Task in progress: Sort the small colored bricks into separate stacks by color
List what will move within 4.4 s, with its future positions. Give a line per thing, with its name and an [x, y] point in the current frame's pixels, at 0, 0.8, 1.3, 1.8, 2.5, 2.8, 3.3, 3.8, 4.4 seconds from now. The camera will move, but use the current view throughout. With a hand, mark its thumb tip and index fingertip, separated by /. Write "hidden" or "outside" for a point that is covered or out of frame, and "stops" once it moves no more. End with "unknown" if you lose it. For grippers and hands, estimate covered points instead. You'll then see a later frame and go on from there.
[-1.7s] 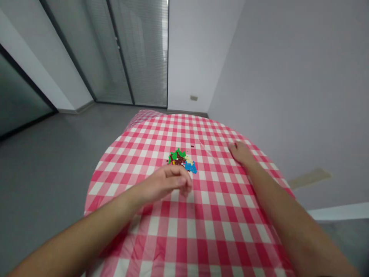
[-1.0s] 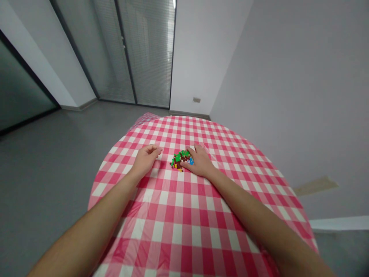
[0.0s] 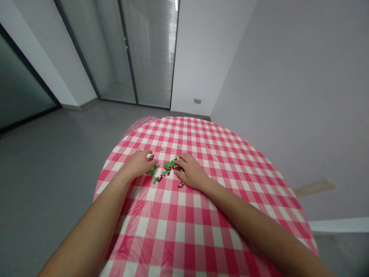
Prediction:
pile of small colored bricks: [165, 169] [165, 169] [163, 168] [162, 168] [159, 170] [164, 168] [155, 170] [159, 168] [156, 173]
left hand: [158, 161]/[154, 158] [155, 168]/[151, 164] [156, 172]/[156, 163] [151, 172]/[146, 166] [151, 156]/[149, 153] [157, 158]/[157, 156] [149, 153]/[148, 154] stops
right hand: [173, 171]/[172, 164] [175, 192]/[174, 165] [158, 159]/[160, 152] [164, 175]/[163, 166] [155, 182]/[151, 174] [163, 162]/[161, 158] [148, 185]/[145, 179] [158, 153]/[160, 147] [157, 173]/[156, 174]

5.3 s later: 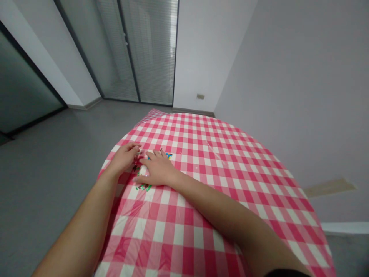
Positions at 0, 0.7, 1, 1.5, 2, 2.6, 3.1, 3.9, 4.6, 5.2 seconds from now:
pile of small colored bricks: [148, 171] [154, 168] [152, 169] [161, 170] [160, 164] [159, 165] [156, 159] [151, 165] [155, 166] [163, 160]
left hand: [142, 148]/[142, 147] [140, 145]/[139, 146] [136, 143]/[137, 144] [137, 144]/[137, 146] [151, 156]/[145, 149] [160, 179]/[151, 152] [155, 168]/[158, 160] [151, 181]/[151, 151] [153, 185]/[150, 154] [161, 154]/[161, 143]
right hand: [133, 180]/[139, 161] [157, 157]/[159, 147] [135, 180]/[136, 167] [159, 191]/[164, 158] [163, 144]/[166, 140] [164, 149]/[160, 141] [157, 163]/[159, 150] [152, 173]/[151, 165] [161, 145]/[156, 143] [159, 164]/[165, 146]

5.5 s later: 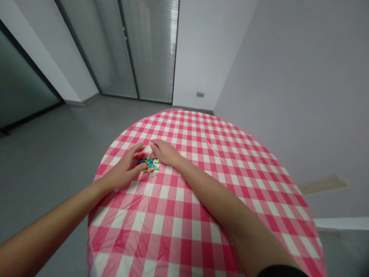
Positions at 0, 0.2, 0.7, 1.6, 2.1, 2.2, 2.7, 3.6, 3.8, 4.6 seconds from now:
pile of small colored bricks: [150, 164] [149, 163] [168, 158] [155, 163] [164, 159] [159, 158] [151, 163] [149, 157] [151, 160] [153, 159]
left hand: [148, 164]/[145, 145] [149, 181]/[146, 148] [169, 157]/[166, 139] [155, 177]/[150, 149] [164, 147]/[164, 139] [154, 146]/[156, 138] [151, 179]/[146, 147] [153, 151]/[155, 143] [142, 143]/[143, 135] [128, 136]/[128, 131]
right hand: [151, 145]/[149, 143] [149, 145]/[144, 141] [173, 161]/[173, 147] [162, 146]/[159, 141] [162, 170]/[168, 145] [161, 161]/[167, 142] [152, 143]/[150, 134] [141, 164]/[147, 135] [149, 150]/[157, 130] [163, 140]/[161, 133]

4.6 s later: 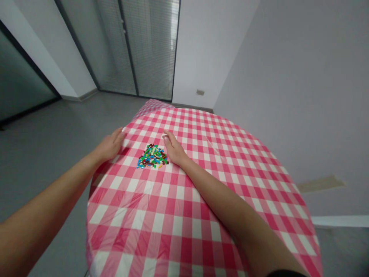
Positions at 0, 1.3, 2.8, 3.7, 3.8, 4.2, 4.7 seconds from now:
left hand: [127, 133]/[127, 128] [165, 155]/[152, 140] [148, 147]/[143, 131] [187, 196]/[186, 172] stops
right hand: [163, 138]/[161, 131] [233, 151]/[225, 149] [145, 156]/[153, 137] [217, 197]/[216, 177] [217, 197]/[216, 177] unknown

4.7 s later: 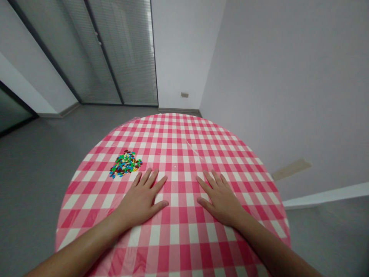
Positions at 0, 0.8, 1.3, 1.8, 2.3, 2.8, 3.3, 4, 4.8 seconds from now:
pile of small colored bricks: [126, 164] [126, 164] [126, 164] [126, 164] [126, 164] [126, 164] [126, 164] [127, 164] [144, 172]

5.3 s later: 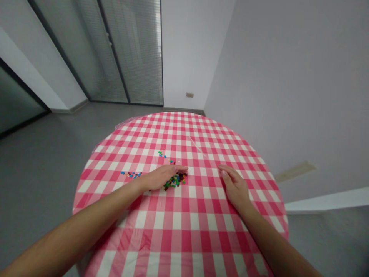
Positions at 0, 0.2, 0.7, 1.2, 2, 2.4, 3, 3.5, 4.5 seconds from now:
pile of small colored bricks: [173, 180] [176, 184] [169, 183] [176, 184] [181, 191] [181, 191] [181, 189] [184, 188] [183, 187]
left hand: [178, 168]/[188, 171] [185, 172]/[194, 175] [143, 179]/[139, 161] [179, 189]/[178, 169] [172, 157]/[172, 152] [193, 176]/[196, 174] [168, 223]/[178, 179] [191, 189]/[191, 167] [180, 162]/[182, 162]
right hand: [223, 170]/[217, 167] [222, 171]/[218, 168] [221, 170]/[217, 168] [222, 170]/[219, 168] [222, 170]/[220, 167] [222, 169]/[220, 167] [221, 170]/[220, 168] [221, 170]/[219, 168] [194, 162]/[191, 163]

